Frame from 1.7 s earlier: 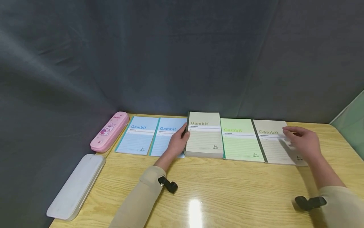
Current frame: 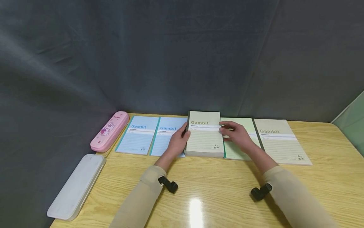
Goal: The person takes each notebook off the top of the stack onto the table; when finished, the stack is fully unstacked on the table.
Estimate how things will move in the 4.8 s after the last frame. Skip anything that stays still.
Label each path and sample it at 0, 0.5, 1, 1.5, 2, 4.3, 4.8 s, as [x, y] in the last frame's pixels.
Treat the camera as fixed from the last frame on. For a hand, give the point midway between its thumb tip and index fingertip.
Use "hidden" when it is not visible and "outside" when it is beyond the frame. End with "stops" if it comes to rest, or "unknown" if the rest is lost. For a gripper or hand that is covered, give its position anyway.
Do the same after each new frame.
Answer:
beige Gambit notebook: [205, 132] [205, 132] [206, 132] [209, 132] [214, 134] hidden hidden

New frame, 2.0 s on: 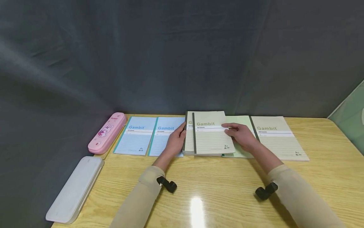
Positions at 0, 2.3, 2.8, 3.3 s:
beige Gambit notebook: [212, 132] hidden hidden [296, 137]

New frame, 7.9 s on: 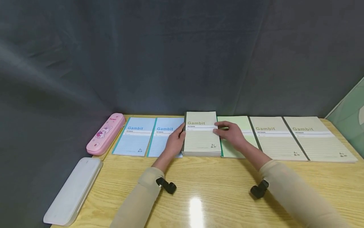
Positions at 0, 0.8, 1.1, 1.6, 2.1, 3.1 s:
beige Gambit notebook: [202, 132] [203, 132] [206, 132] [211, 133] [223, 134] [257, 142]
right hand: [218, 127] [221, 128] [223, 128] [228, 129] [240, 130] [272, 139]

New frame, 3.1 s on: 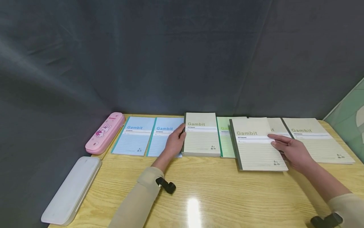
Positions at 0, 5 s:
beige Gambit notebook: [257, 142] [352, 199]
right hand: [272, 139] [342, 159]

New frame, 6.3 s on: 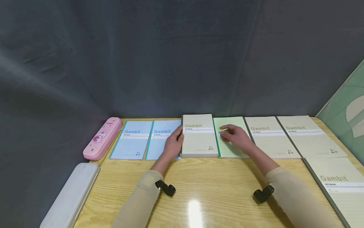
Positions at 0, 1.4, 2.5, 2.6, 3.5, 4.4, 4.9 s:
beige Gambit notebook: [199, 134] [206, 134] [244, 142] [247, 144] [273, 162] [292, 180] [301, 187]
right hand: [225, 131] [222, 130] [260, 139] [264, 141] [290, 159] [309, 174] [317, 181]

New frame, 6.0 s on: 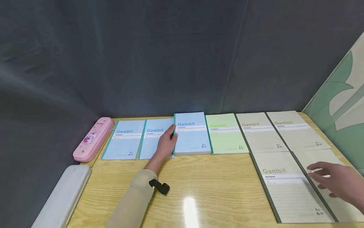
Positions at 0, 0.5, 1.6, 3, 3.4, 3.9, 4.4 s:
blue Gambit notebook: [191, 132] [191, 132] [191, 132] [199, 133] [210, 136] [226, 148] [235, 161]
right hand: [311, 174] [269, 161] [212, 131] [214, 129] [226, 131] [241, 141] [250, 153]

